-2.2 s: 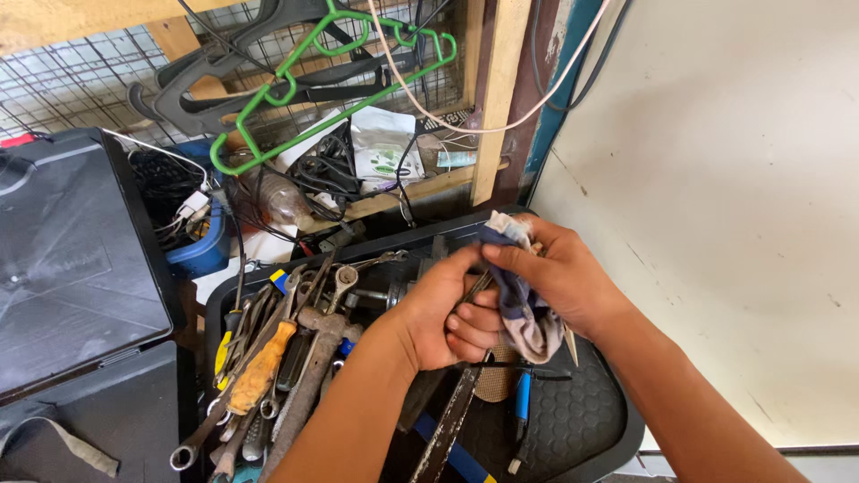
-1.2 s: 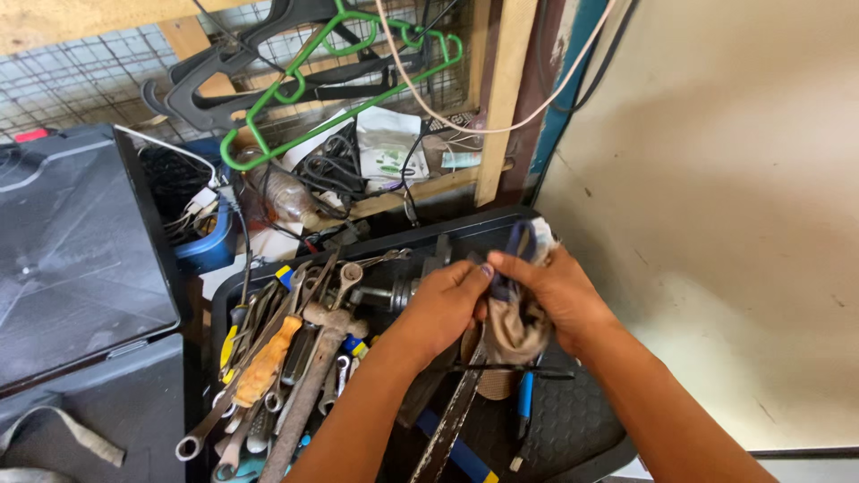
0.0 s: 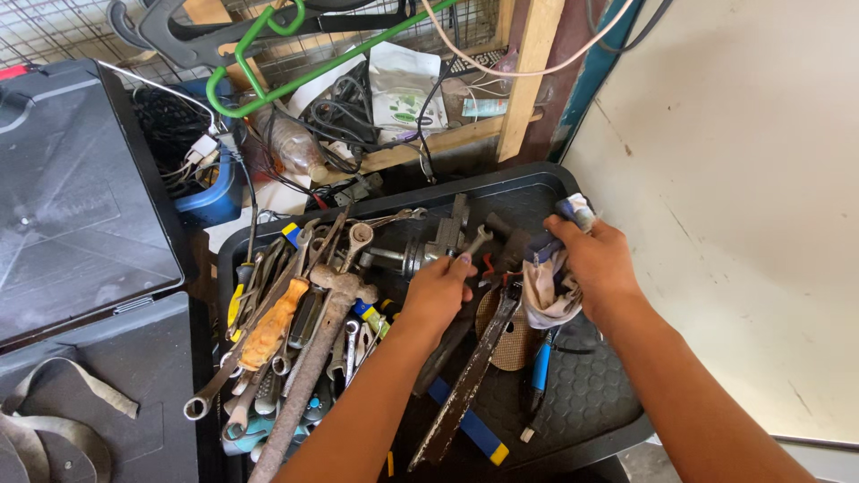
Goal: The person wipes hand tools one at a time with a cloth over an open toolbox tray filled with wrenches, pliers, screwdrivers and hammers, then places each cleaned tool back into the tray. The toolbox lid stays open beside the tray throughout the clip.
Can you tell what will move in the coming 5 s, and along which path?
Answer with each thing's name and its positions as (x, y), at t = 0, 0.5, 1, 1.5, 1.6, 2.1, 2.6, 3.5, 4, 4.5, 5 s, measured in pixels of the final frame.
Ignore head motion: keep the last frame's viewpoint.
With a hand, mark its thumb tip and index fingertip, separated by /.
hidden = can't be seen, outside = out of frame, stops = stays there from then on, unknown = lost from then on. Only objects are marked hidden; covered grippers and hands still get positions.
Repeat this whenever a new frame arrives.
dirty white and blue cloth: (550, 275) (532, 271) (518, 270) (519, 268) (512, 262) (517, 321) (517, 321) (509, 281) (508, 278) (530, 277) (516, 276)
dark steel open-end wrench: (393, 217) (393, 217) (416, 201) (441, 182) (447, 178) (489, 218) (457, 215) hidden hidden (488, 272) (472, 298)
left hand: (464, 257)/(474, 275) (448, 224)/(437, 239) (406, 233)/(392, 211) (430, 186)/(423, 181) (450, 184)/(441, 180) (492, 179)/(485, 180) (457, 204)/(484, 210) (469, 200)/(519, 206) (464, 196)/(524, 199) (457, 215)/(521, 224) (481, 222)/(512, 236)
right hand: (552, 218)/(549, 222) (532, 219)/(528, 226) (515, 218)/(511, 223) (512, 217)/(509, 223) (508, 210)/(502, 206) (483, 269)/(478, 277) (499, 252)/(488, 262) (506, 231)/(511, 211) (505, 222)/(508, 196) (513, 212)/(537, 203) (496, 224)/(502, 222)

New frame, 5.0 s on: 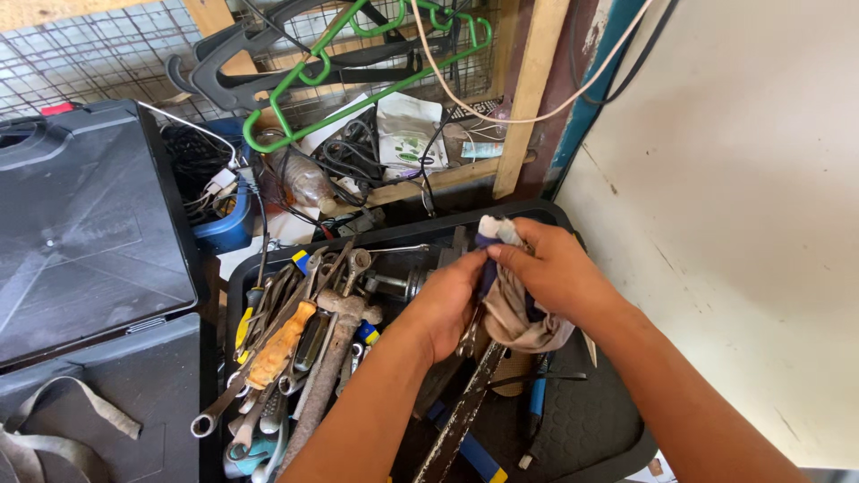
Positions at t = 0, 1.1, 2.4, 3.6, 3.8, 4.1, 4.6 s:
dirty white and blue cloth: (514, 298) (567, 268) (520, 273) (487, 324) (488, 319) (480, 314) (481, 292)
dark steel open-end wrench: (474, 319) (471, 268) hidden hidden hidden hidden hidden
shiny slim open-end wrench: (397, 250) (397, 250) (421, 202) (455, 226) (453, 215) (453, 216) (484, 202)
left hand: (482, 250)/(510, 264) (463, 285)/(469, 277) (437, 233)/(439, 226) (460, 213)/(471, 199) (476, 216)/(481, 201) (466, 213)/(478, 199) (470, 208)/(501, 213)
right hand: (496, 251)/(501, 250) (576, 221)/(576, 223) (524, 230)/(545, 223) (472, 276)/(461, 303) (476, 266)/(465, 290) (472, 261)/(463, 285) (477, 241)/(473, 266)

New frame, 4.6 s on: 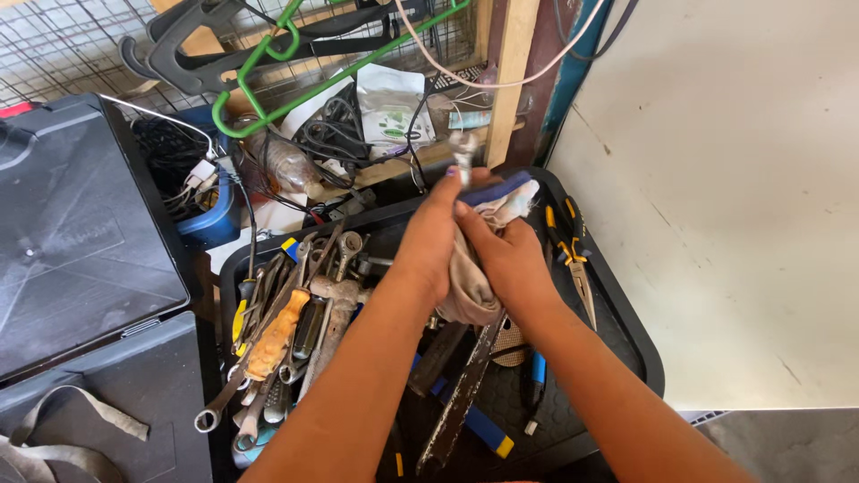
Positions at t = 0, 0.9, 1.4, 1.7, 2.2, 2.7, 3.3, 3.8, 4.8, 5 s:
dirty white and blue cloth: (472, 263) (470, 251) (490, 233) (495, 224) (490, 199) (504, 242) (495, 215) (472, 215) (549, 230) (538, 234)
shiny slim open-end wrench: (464, 168) (421, 177) (433, 189) (437, 194) (438, 176) (426, 172) (436, 171) (435, 192) (480, 231) hidden
left hand: (455, 177)/(488, 180) (434, 188)/(454, 180) (444, 197)/(460, 185) (451, 199)/(465, 195) (449, 178)/(452, 177) (430, 176)/(437, 172) (444, 171)/(450, 176) (443, 195)/(450, 205) (483, 245)/(470, 244) (497, 246)/(486, 247)
right hand: (465, 211)/(463, 237) (454, 207)/(449, 219) (469, 190)/(477, 189) (473, 197)/(470, 182) (464, 171)/(466, 179) (464, 200)/(453, 192) (472, 174)/(465, 167) (465, 205)/(464, 188) (539, 187)/(546, 190) (524, 192)/(532, 191)

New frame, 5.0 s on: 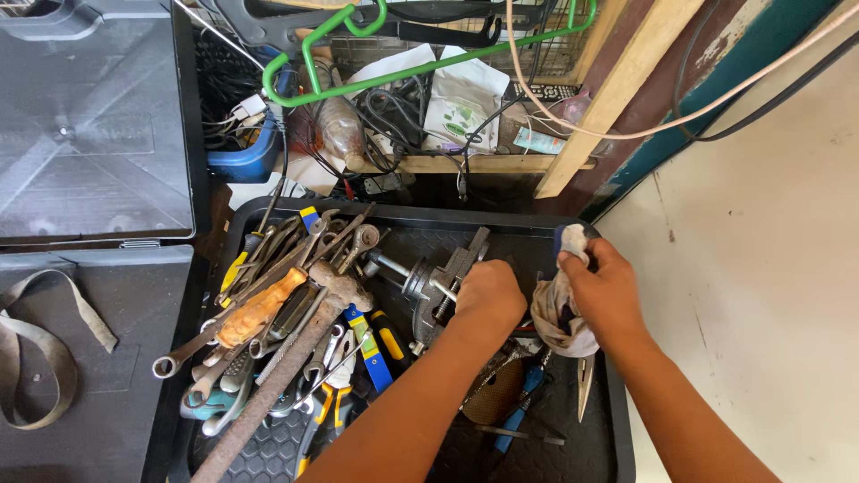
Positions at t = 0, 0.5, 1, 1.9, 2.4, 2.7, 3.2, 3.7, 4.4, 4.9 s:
dirty white and blue cloth: (561, 302) (531, 292) (462, 314) (458, 349) (503, 269) (461, 304) (460, 301) (504, 273) (497, 314) (494, 332)
steel combination wrench: hidden hidden (363, 246) (357, 241) (459, 239) (466, 240) (476, 241) (486, 242) (489, 271) (490, 292)
left hand: (512, 294)/(501, 289) (501, 277)/(485, 269) (415, 254)/(413, 244) (406, 251)/(408, 242) (435, 246)/(447, 268) (463, 233)/(461, 244) (457, 233)/(461, 243) (470, 254)/(474, 256) (487, 269)/(484, 286) (486, 282)/(476, 315)
right hand: (563, 254)/(572, 253) (525, 242)/(534, 242) (453, 267)/(457, 266) (376, 362)/(378, 342) (494, 223)/(488, 213) (471, 239)/(454, 264) (470, 217)/(443, 249) (515, 198)/(474, 224) (485, 253)/(472, 268) (485, 266)/(472, 288)

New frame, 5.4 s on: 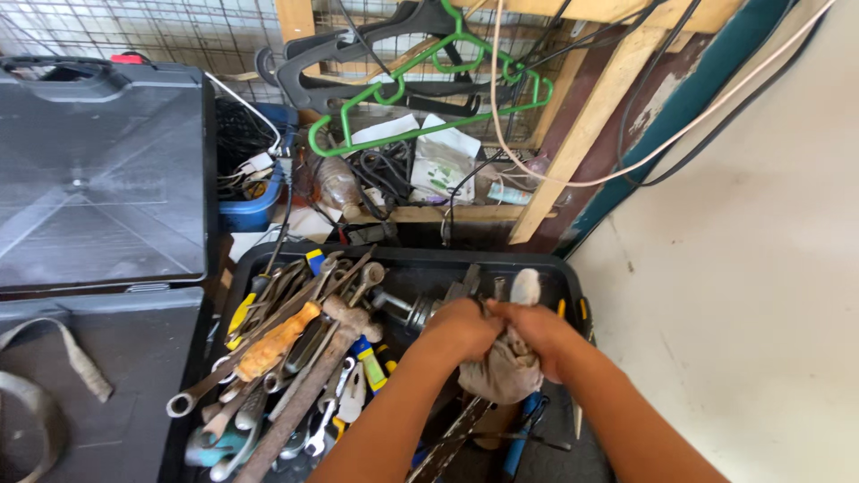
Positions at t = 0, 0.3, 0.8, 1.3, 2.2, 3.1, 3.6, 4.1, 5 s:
dirty white and blue cloth: (506, 356) (507, 347) (498, 344) (535, 323) (482, 324) (478, 312) (477, 316) (452, 329) (469, 314)
rusty ball-peen hammer: (307, 390) (307, 390) (307, 390) (307, 390) (307, 390) (307, 390) (307, 390) (298, 439) (336, 410)
long box-end wrench: (251, 346) (251, 346) (251, 346) (251, 346) (251, 346) (251, 346) (251, 346) (251, 346) (272, 329)
left hand: (501, 321)/(480, 331) (484, 309)/(461, 317) (482, 343)/(474, 343) (398, 349)/(392, 347) (405, 350)/(362, 352) (398, 373)/(385, 355) (397, 396)/(407, 382) (363, 297)/(364, 292) (373, 254)/(368, 248)
right hand: (490, 303)/(486, 322) (493, 300)/(503, 312) (477, 320)/(485, 310) (527, 304)/(523, 297) (469, 297)/(464, 293) (476, 292)/(472, 285) (469, 294)/(464, 286) (438, 308)/(436, 299) (460, 285)/(456, 280)

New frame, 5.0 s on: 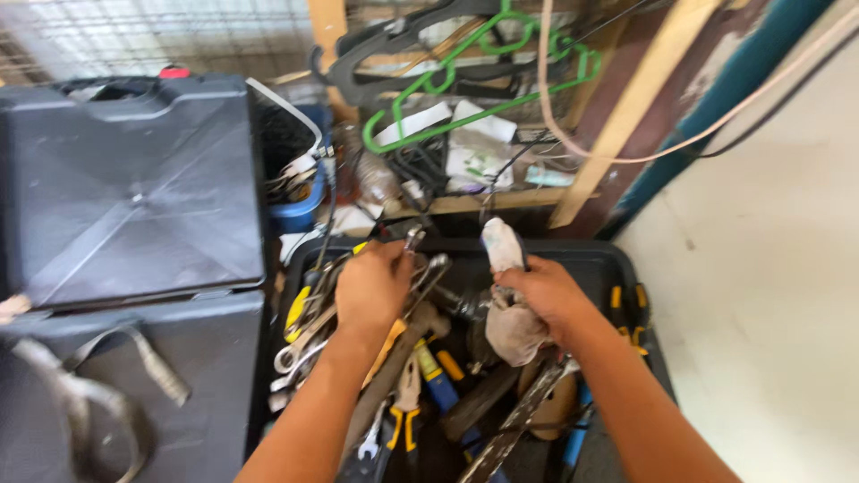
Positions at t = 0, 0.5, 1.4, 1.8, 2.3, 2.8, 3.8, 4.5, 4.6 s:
dirty white and blue cloth: (511, 306) (512, 299) (548, 278) (570, 266) (582, 271) (575, 303) (536, 333) (606, 335) (619, 331)
flat tarnished wrench: (412, 241) (493, 262) (518, 254) (557, 248) (527, 275) (552, 321) hidden (545, 306) (545, 306)
long box-end wrench: (317, 330) (365, 367) stops
left hand: (412, 250)/(405, 244) (494, 272)/(494, 274) (513, 269)/(520, 296) (548, 271)/(554, 277) (515, 304)/(514, 316) (556, 336)/(543, 352) (449, 296)/(444, 297) (518, 314)/(514, 308) (532, 311)/(525, 305)
right hand: (500, 277)/(495, 272) (502, 244)/(498, 231) (519, 223)/(510, 244) (559, 208)/(543, 218) (578, 220)/(565, 235) (565, 253)/(557, 265) (525, 278)/(518, 288) (607, 285)/(599, 287) (629, 280)/(626, 276)

